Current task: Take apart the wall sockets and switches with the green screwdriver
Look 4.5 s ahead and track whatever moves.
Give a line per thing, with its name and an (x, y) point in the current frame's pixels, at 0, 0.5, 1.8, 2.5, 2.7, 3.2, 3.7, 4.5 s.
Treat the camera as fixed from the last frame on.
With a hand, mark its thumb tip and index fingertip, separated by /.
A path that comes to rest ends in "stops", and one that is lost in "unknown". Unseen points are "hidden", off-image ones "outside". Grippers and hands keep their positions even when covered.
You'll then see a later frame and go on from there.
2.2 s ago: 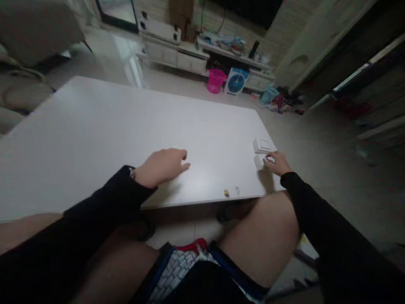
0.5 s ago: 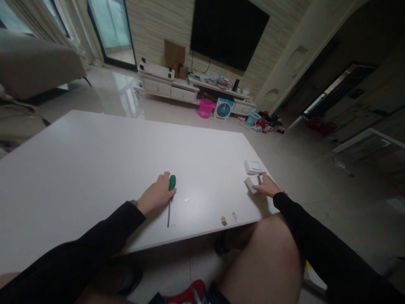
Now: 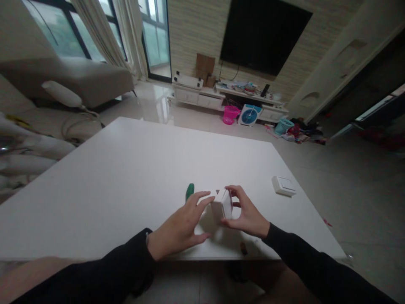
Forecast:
white wall socket with dark rim: (221, 207) (218, 215) (217, 207) (224, 215) (223, 216) (221, 216) (212, 217) (212, 217)
white socket cover plate: (227, 203) (222, 227) (225, 206) (227, 196) (227, 196) stops
left hand: (207, 231)/(215, 198) (204, 252)/(221, 216) (208, 223)/(201, 193) (216, 232)/(207, 201) (215, 233)/(207, 203) (205, 230)/(207, 202) (187, 209)/(187, 203) (195, 200)/(189, 209)
right hand: (221, 223)/(224, 192) (217, 259)/(219, 214) (224, 212)/(232, 204) (227, 206)/(234, 200) (228, 205)/(231, 195) (227, 207)/(228, 194) (226, 226)/(223, 209) (218, 225)/(217, 225)

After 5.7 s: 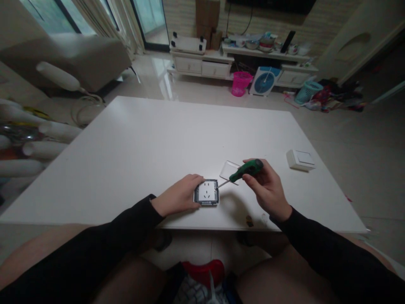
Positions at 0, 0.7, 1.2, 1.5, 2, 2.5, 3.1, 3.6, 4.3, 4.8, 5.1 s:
green-handled screwdriver: (239, 175) (231, 179) (230, 180) (230, 180) (218, 183) (218, 178) (218, 183) (218, 182) (223, 179) (222, 179) (218, 179)
right hand: (243, 174)/(244, 165) (236, 180)/(241, 163) (238, 181)/(244, 163) (236, 181)/(241, 163) (218, 181)/(238, 177) (226, 176)/(231, 174) (228, 183)/(223, 180) (224, 179)/(216, 172) (220, 167)/(231, 162) (222, 169)/(226, 166) (223, 177)/(218, 170)

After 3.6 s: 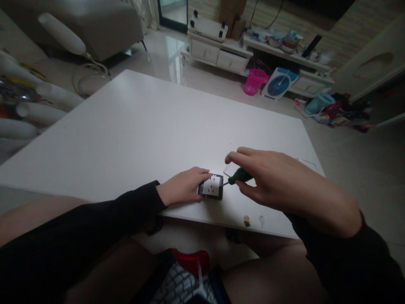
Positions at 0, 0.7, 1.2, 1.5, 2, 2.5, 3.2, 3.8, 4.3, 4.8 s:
right hand: (236, 177)/(228, 168) (233, 163)/(244, 160) (235, 166)/(238, 163) (236, 174)/(231, 166) (236, 172)/(229, 162) (240, 173)/(227, 164) (234, 169)/(227, 165) (234, 178)/(225, 168) (230, 169)/(227, 162) (228, 162)/(231, 165)

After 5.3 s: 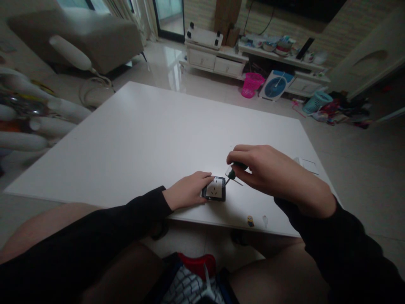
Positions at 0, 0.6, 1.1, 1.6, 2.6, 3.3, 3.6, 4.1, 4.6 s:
green-handled screwdriver: (232, 175) (236, 179) (237, 175) (233, 172) (280, 175) (275, 178) (273, 179) stops
white wall socket with dark rim: (215, 188) (215, 188) (215, 188) (215, 188) (208, 195) (212, 196) (212, 195) (212, 194) (217, 193)
left hand: (207, 199)/(217, 182) (206, 200)/(217, 181) (207, 201)/(216, 181) (208, 199)/(216, 181) (210, 189)/(203, 179) (203, 190)/(202, 193) (202, 189)/(202, 193) (198, 188)/(203, 191) (209, 190)/(206, 193)
right hand: (235, 167)/(233, 171) (235, 168)/(231, 167) (233, 161)/(239, 164) (235, 165)/(236, 167) (283, 176)/(284, 175) (276, 179)/(279, 178) (274, 181)/(277, 180) stops

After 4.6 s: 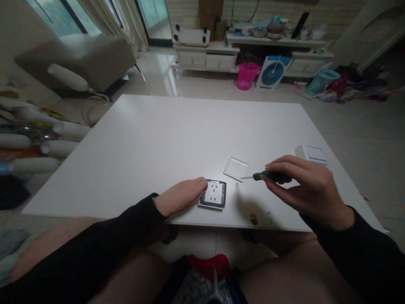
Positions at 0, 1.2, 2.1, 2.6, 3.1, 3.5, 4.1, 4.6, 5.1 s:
green-handled screwdriver: (263, 176) (260, 177) (259, 181) (256, 182) (250, 185) (245, 185) (233, 189) (229, 186) (228, 189)
right hand: (265, 178)/(266, 176) (263, 179)/(262, 178) (263, 182)/(262, 181) (262, 183)/(260, 179) (255, 189)/(256, 170) (250, 190)/(251, 174) (226, 187)/(240, 181) (232, 186)/(234, 186) (235, 189)/(229, 193)

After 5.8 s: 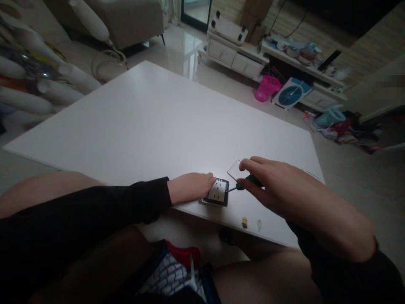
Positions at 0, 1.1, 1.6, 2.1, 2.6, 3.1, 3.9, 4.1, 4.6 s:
right hand: (243, 180)/(242, 180) (243, 179)/(240, 177) (247, 176)/(241, 176) (251, 180)/(243, 181) (250, 181)/(242, 179) (247, 185)/(238, 181) (250, 184)/(239, 182) (244, 185)/(239, 182) (242, 176)/(240, 174)

